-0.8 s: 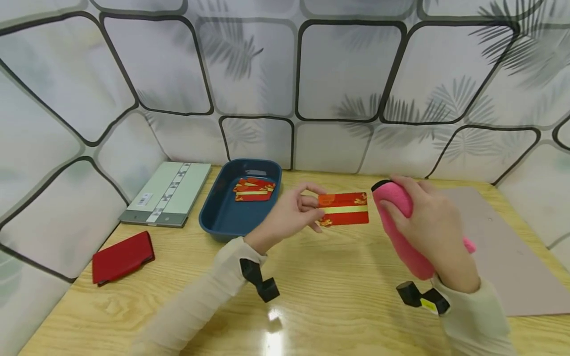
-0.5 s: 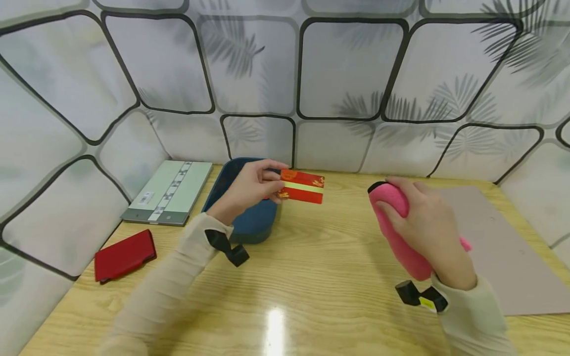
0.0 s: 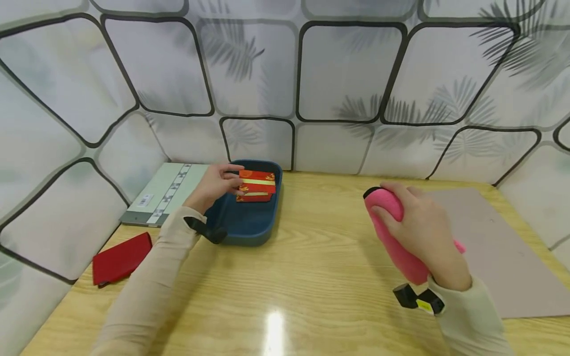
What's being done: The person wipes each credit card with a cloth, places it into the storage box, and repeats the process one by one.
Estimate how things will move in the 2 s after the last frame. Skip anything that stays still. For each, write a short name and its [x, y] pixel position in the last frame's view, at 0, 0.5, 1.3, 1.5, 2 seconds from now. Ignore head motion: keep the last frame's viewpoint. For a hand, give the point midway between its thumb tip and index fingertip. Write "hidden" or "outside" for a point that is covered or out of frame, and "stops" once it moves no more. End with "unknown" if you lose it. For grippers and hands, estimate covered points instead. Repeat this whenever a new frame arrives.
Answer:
pink cloth: [395, 235] [392, 238] [377, 248] [373, 249] [368, 251]
right hand: [378, 197] [375, 199] [356, 213] [352, 215] [349, 218]

